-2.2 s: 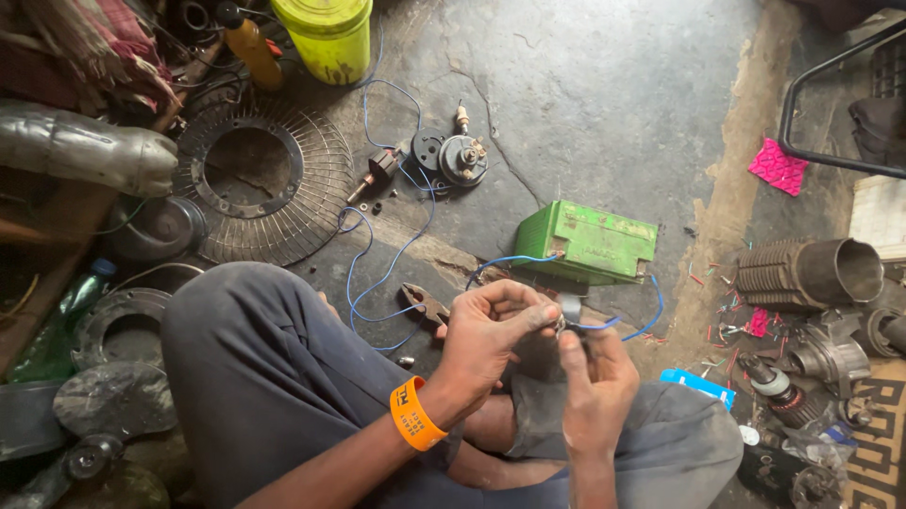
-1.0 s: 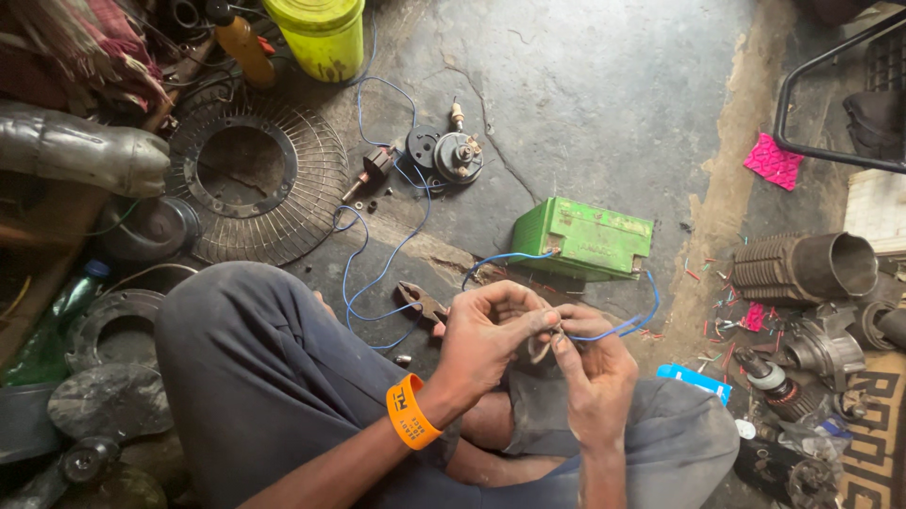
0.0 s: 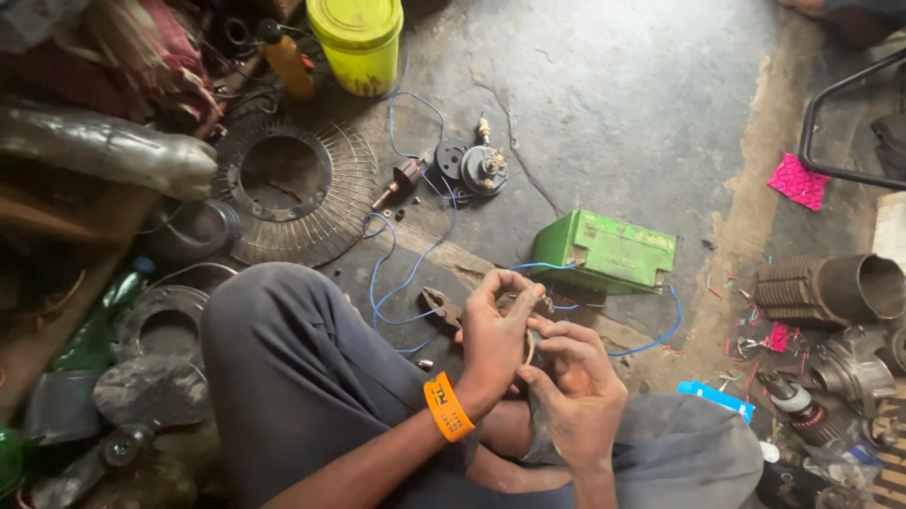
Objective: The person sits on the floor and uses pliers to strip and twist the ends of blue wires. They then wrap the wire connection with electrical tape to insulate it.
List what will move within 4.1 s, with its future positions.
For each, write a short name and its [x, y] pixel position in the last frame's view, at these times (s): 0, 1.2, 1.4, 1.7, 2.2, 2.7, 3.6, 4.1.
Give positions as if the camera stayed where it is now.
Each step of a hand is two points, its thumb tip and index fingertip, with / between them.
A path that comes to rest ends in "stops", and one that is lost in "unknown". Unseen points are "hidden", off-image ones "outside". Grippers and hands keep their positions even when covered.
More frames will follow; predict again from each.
roll of black electrical tape: [528, 345] [517, 358] [519, 361] [512, 359] [553, 375] [562, 354] [549, 371] [536, 371]
short blue wire with metal terminal: [561, 307] [551, 312] [560, 325] [568, 332] [579, 321] [629, 362] [587, 396] [592, 406]
left hand: [538, 284]/[530, 292] [548, 288]/[534, 287] [564, 303]/[550, 300] [565, 313]/[555, 310] [570, 308]/[565, 307] [584, 331]/[580, 328] [575, 361]/[571, 349] [577, 367]/[572, 359]
right hand: [520, 371]/[540, 343] [537, 369]/[542, 358] [549, 375]/[554, 367] [550, 378]/[555, 370] [571, 392]/[576, 376] [595, 357]/[586, 344] [601, 375]/[593, 362] [598, 390]/[590, 374]

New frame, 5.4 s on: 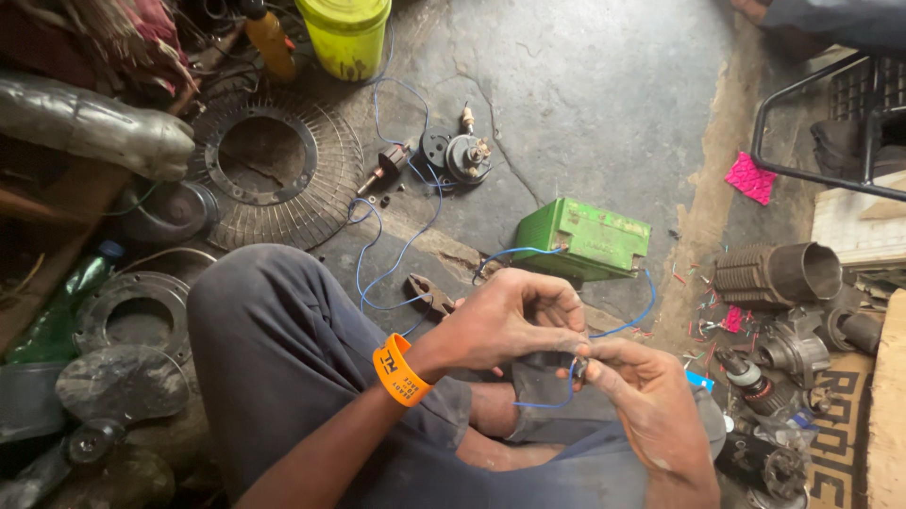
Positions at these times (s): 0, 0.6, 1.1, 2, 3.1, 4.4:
roll of black electrical tape: [545, 359] [559, 369] [570, 376] [569, 378] [578, 384] [625, 431]
short blue wire with metal terminal: [565, 400] [601, 361] [588, 434] [600, 363] [622, 374] [580, 436]
left hand: [582, 347]/[577, 338] [595, 338]/[589, 336] [606, 342]/[597, 339] [604, 342]/[594, 341] [598, 338]/[588, 341] [610, 360]/[602, 353]
right hand: [589, 372]/[577, 356] [591, 371]/[603, 351] [597, 386]/[620, 364] [608, 391]/[612, 374] [614, 401]/[650, 371] [633, 410]/[669, 398]

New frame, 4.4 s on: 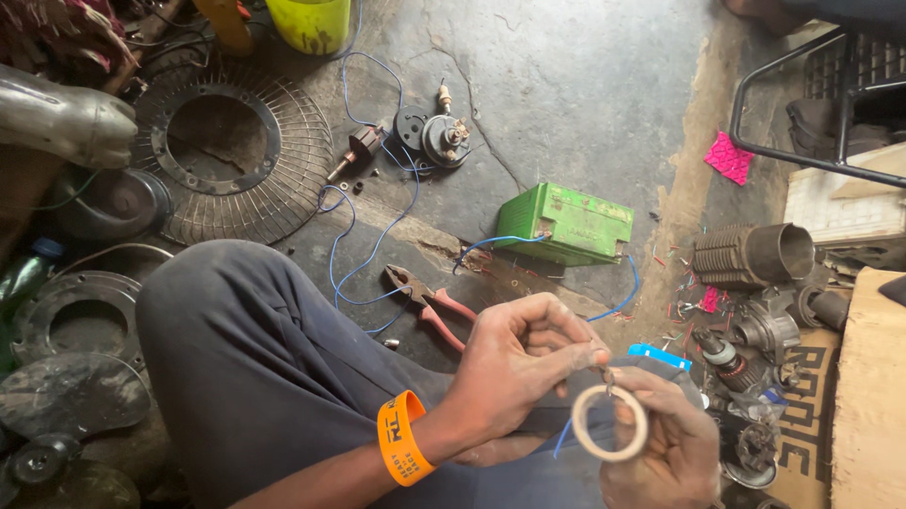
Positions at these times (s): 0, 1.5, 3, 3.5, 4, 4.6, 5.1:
roll of black electrical tape: [610, 423] [634, 353] [586, 362] [567, 388] [561, 389] [559, 396] [575, 331]
short blue wire with metal terminal: [565, 431] [587, 429] [646, 384] [646, 385] [635, 391] [632, 402] [555, 355]
left hand: [596, 353]/[587, 346] [601, 355]/[589, 352] [588, 340]/[576, 333] [590, 341]/[578, 335] [591, 343]/[583, 338] [587, 350]/[574, 347] [550, 339]/[541, 338]
right hand: [618, 401]/[654, 388] [601, 389]/[613, 371] [585, 381]/[599, 348] [602, 379]/[614, 350] [593, 380]/[605, 358] [587, 380]/[596, 373] [568, 360]/[563, 355]

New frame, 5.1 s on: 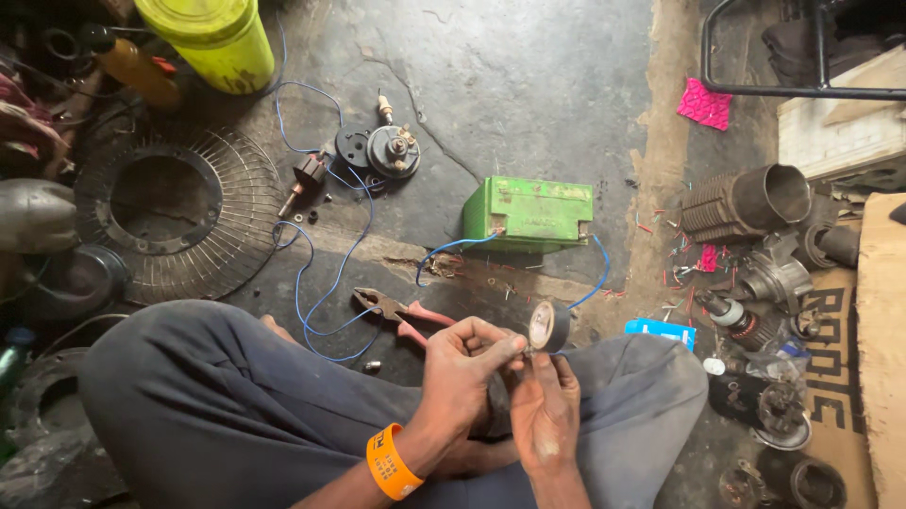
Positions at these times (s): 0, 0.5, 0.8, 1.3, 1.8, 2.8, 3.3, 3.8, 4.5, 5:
roll of black electrical tape: [548, 327] [538, 323] [543, 318] [530, 370] [532, 381] hidden hidden [541, 382] [534, 438] [531, 446]
short blue wire with metal terminal: [528, 356] [587, 369] [589, 367] [600, 392] [601, 387] [607, 384] [595, 378] [583, 373] [532, 337] [521, 335]
left hand: [517, 342]/[509, 341] [531, 355]/[521, 355] [519, 339]/[513, 341] [526, 345]/[519, 343] [531, 345]/[520, 341] [534, 363]/[528, 361] [534, 364]/[537, 358] [527, 373]/[527, 360] [512, 371]/[508, 378] [484, 405]/[481, 408]
right hand: [544, 358]/[539, 353] [549, 352]/[541, 339] [539, 356]/[553, 334] [546, 361]/[549, 352] [553, 374]/[545, 353] [549, 375]/[546, 359] [541, 393]/[538, 341] [522, 401]/[521, 360] [513, 440]/[523, 409] [524, 448]/[529, 415]

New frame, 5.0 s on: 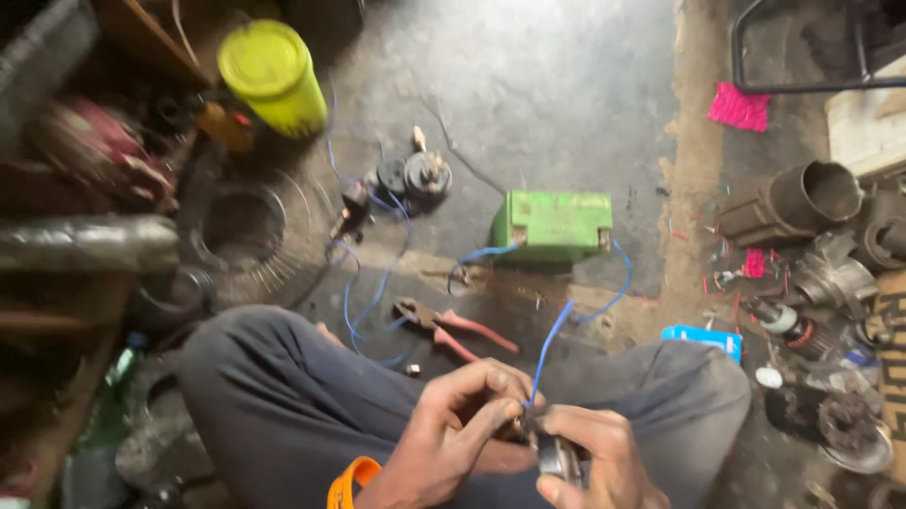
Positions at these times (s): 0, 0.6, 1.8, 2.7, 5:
roll of black electrical tape: [558, 458] hidden hidden [497, 337] [497, 337]
short blue wire with metal terminal: [546, 351] hidden [534, 272] [518, 262] [524, 245]
left hand: [507, 415]/[505, 419] [498, 346]/[510, 363] [526, 311]/[533, 317] [521, 303]/[528, 310] [539, 291]/[532, 297]
right hand: [554, 462]/[558, 430] [470, 379]/[477, 341] [545, 326]/[537, 329] [544, 319]/[534, 318] [560, 293]/[537, 292]

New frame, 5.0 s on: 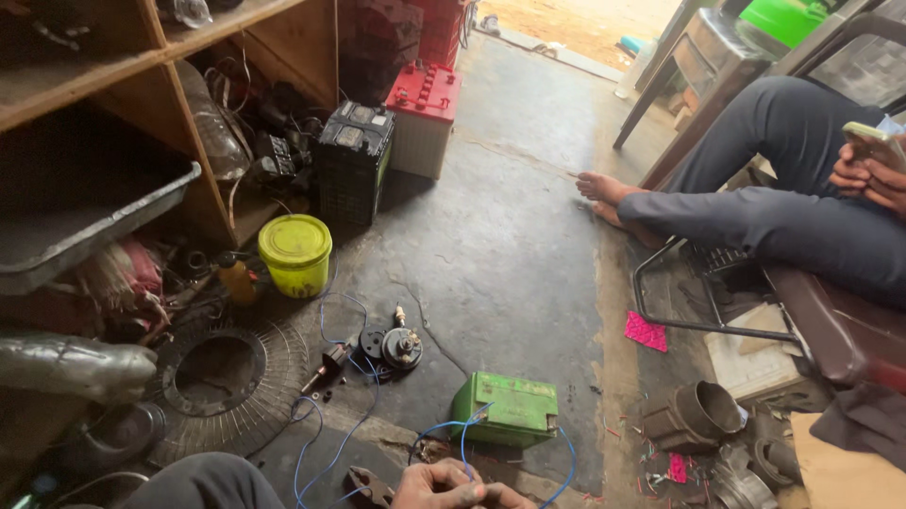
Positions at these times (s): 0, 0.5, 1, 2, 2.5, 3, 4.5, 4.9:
roll of black electrical tape: outside outside outside outside outside outside [466, 508] [456, 489]
short blue wire with metal terminal: [464, 438] [465, 445] [459, 448] [434, 447] outside hidden hidden hidden
left hand: [475, 488]/[468, 496] [461, 465]/[480, 486] [478, 481]/[482, 497] [434, 463]/[420, 461] [427, 476]/[426, 455] outside/[465, 496] [460, 498]/[456, 478] [456, 490]/[448, 456]
right hand: [495, 495]/[472, 492] outside/[482, 506] outside outside outside/[459, 501] outside/[477, 479] [466, 505]/[462, 501] [468, 477]/[464, 474]

